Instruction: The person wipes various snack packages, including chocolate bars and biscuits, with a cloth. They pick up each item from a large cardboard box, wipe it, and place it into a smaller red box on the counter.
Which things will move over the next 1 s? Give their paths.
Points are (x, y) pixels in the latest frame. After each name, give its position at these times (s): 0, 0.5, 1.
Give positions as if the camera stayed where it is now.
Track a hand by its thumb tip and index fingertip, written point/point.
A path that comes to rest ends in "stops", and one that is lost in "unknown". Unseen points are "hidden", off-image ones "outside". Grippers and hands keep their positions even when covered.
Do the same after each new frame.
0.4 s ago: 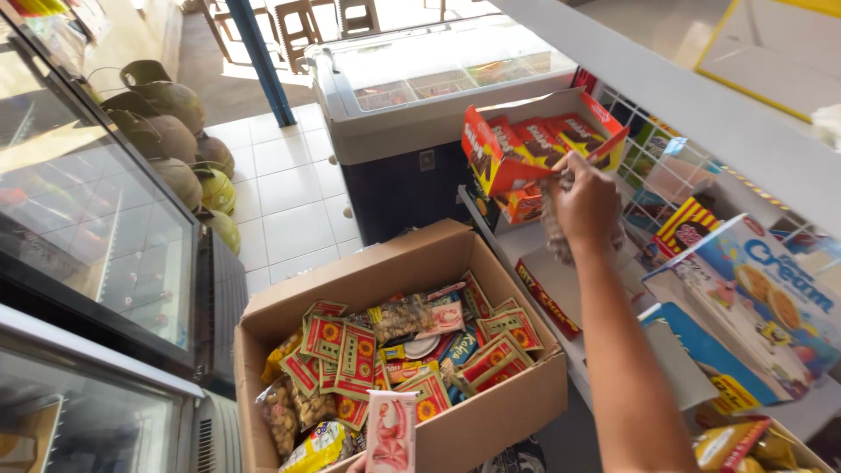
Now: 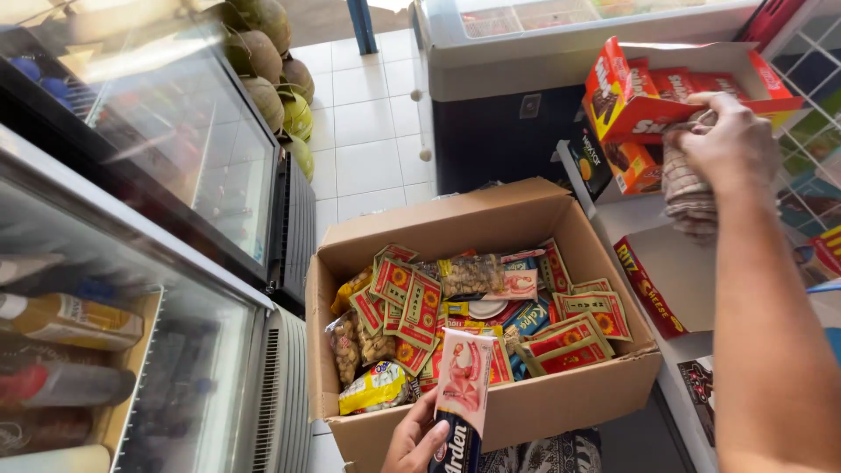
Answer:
pink and navy Arden snack packet: (461, 401) (441, 381) (541, 405)
striped wiping cloth: (689, 184) (607, 269) (596, 443)
red Snaps display box: (686, 92) (668, 85) (668, 85)
left hand: (442, 426)/(445, 387) (432, 409)/(420, 364) (522, 448)/(519, 398)
right hand: (670, 135)/(691, 112) (619, 241)/(657, 224) (575, 436)/(609, 423)

